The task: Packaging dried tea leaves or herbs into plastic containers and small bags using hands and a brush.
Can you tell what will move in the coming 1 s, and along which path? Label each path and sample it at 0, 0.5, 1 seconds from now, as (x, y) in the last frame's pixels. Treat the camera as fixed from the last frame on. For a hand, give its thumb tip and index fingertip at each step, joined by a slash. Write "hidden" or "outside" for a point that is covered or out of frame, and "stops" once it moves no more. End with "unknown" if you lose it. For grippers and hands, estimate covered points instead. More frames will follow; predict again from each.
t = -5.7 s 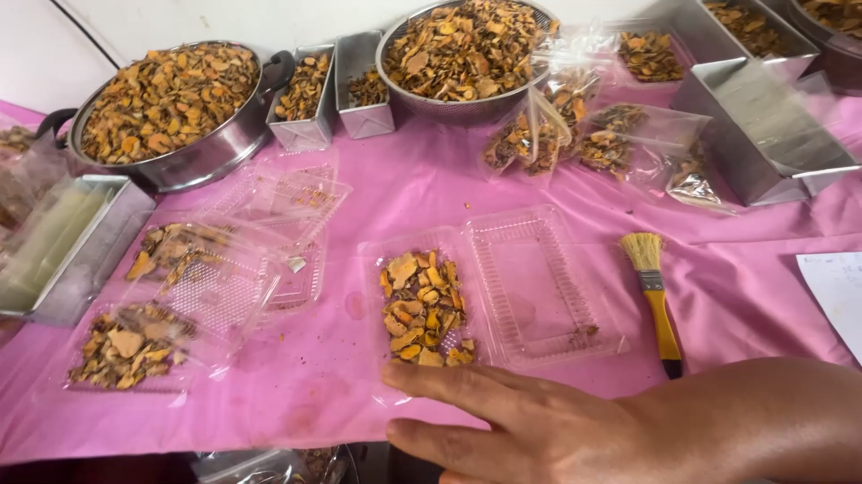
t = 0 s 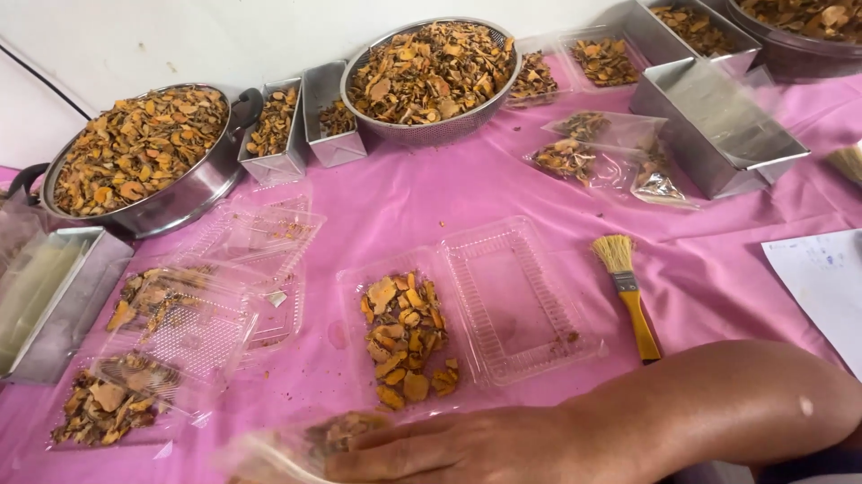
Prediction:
clear plastic bags full of dried herbs: (317, 448) (325, 476) outside
right hand: outside (554, 296)/(556, 228) (646, 136)/(640, 138)

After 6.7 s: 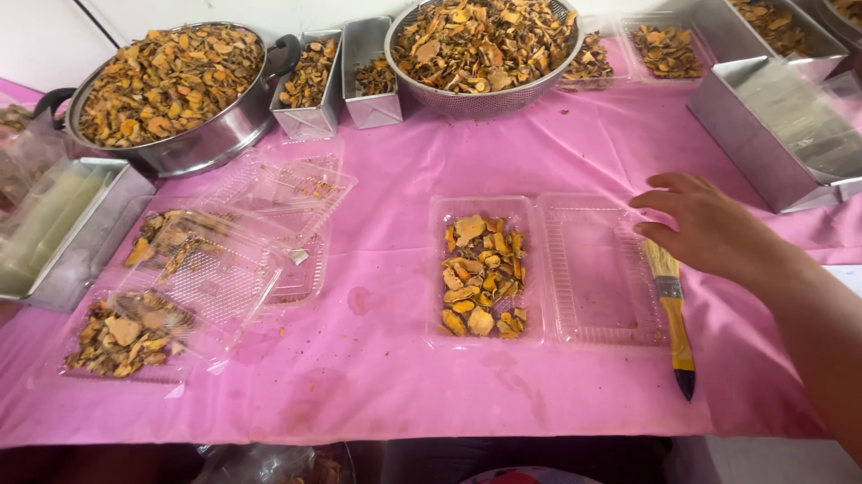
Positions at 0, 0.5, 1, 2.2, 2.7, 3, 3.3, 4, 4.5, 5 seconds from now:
yellow-handled paintbrush: (671, 307) (671, 307) (688, 315) (707, 321) (770, 280) (745, 267) (705, 246) (519, 242) (582, 219) (546, 207)
open clear clamshell container of dried slices: (539, 272) (539, 272) (557, 283) (537, 285) (564, 287) (568, 284) (575, 283) (577, 278) (569, 271) (574, 267)
right hand: (641, 228)/(631, 212) (713, 337)/(662, 343) (727, 340)/(684, 333) (746, 339)/(686, 312) (777, 292)/(773, 270) unknown

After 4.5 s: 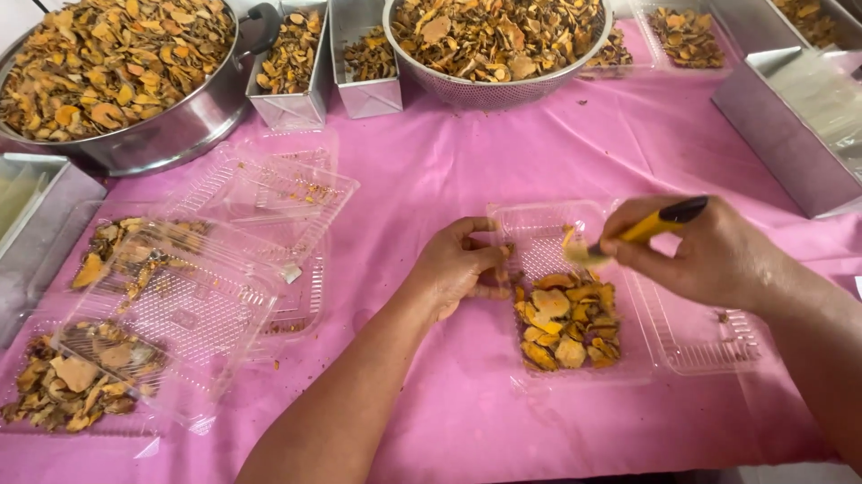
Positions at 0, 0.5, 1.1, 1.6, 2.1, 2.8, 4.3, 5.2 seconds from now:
yellow-handled paintbrush: (636, 231) (591, 215) (583, 222) (569, 227) (622, 270) (664, 282) (675, 267) (696, 198)
open clear clamshell container of dried slices: (620, 289) (620, 284) (617, 289) (622, 284) (612, 281) (613, 283) (602, 285) (602, 285)
large tan dried slice: (550, 302) (550, 302) (550, 302) (550, 302) (550, 302) (550, 302) hidden (539, 209)
left hand: (504, 260)/(505, 233) (504, 248)/(496, 226) (501, 246)/(493, 224) (502, 253)/(500, 226) (500, 248)/(493, 223) (490, 244)/(484, 222) (535, 265)/(545, 233) (522, 264)/(547, 250)
right hand: (606, 246)/(601, 237) (576, 236)/(571, 221) (566, 246)/(551, 234) (559, 246)/(551, 245) (600, 286)/(588, 282) (633, 302)/(615, 293) (649, 272)/(630, 258) (651, 202)/(656, 202)

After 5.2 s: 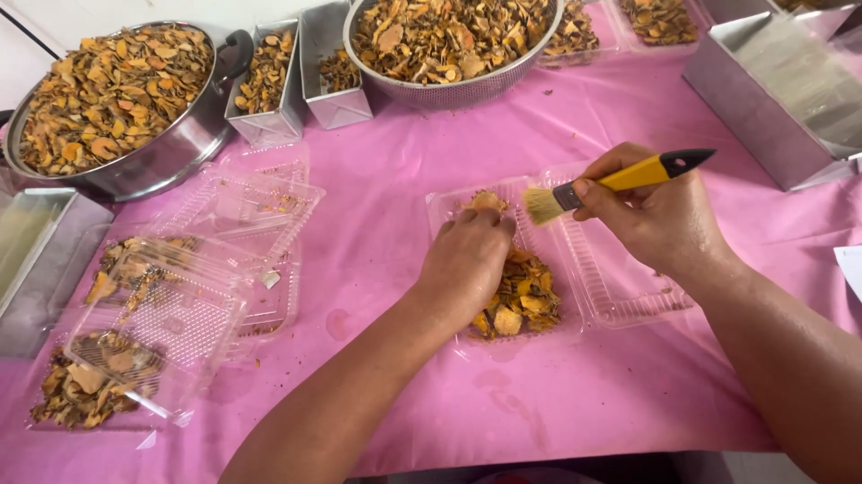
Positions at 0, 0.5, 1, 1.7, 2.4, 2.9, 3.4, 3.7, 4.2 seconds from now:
yellow-handled paintbrush: (616, 181) (573, 213) (570, 218) (522, 346) (606, 260) (582, 240) (585, 250) (582, 256) (532, 348)
large tan dried slice: (485, 203) (485, 239) (485, 239) (485, 239) hidden hidden hidden hidden hidden
left hand: (476, 257)/(501, 241) (521, 319)/(525, 314) (485, 318)/(490, 324) (459, 303)/(474, 303) (454, 256)/(465, 228) (440, 245)/(462, 205) (427, 300)/(439, 306) (462, 246)/(471, 243) (435, 244)/(465, 217)
right hand: (574, 189)/(580, 188) (543, 219)/(544, 208) (539, 224)/(544, 223) (505, 371)/(509, 350) (561, 251)/(548, 247) (545, 234)/(537, 222) (545, 246)/(539, 231) (550, 251)/(538, 239) (524, 360)/(495, 335)

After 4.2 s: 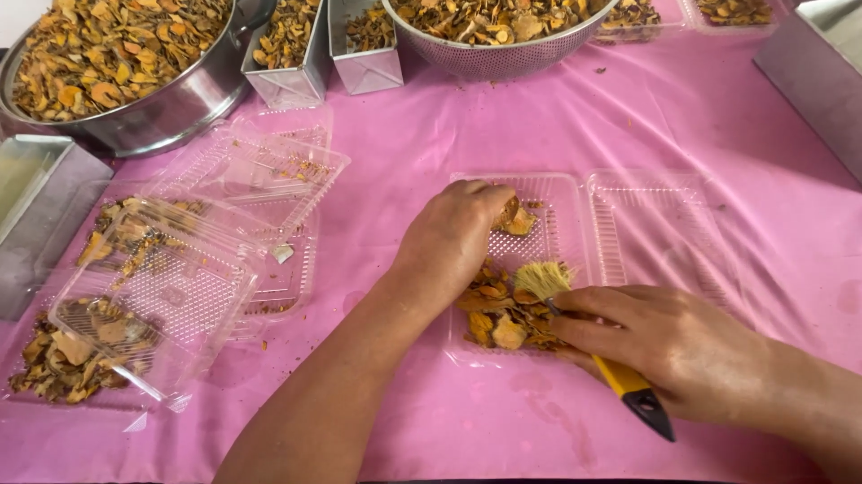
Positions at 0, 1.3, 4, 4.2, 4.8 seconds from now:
yellow-handled paintbrush: (597, 350) (691, 287) hidden hidden (695, 292)
small orange dried slice: hidden hidden (534, 260) (534, 250) (537, 222)
left hand: (475, 224)/(512, 195) (509, 274)/(506, 286) (531, 259)/(542, 252) (536, 248)/(543, 237) (530, 220)/(535, 217)
right hand: (587, 362)/(550, 331) (637, 287)/(615, 269) unknown

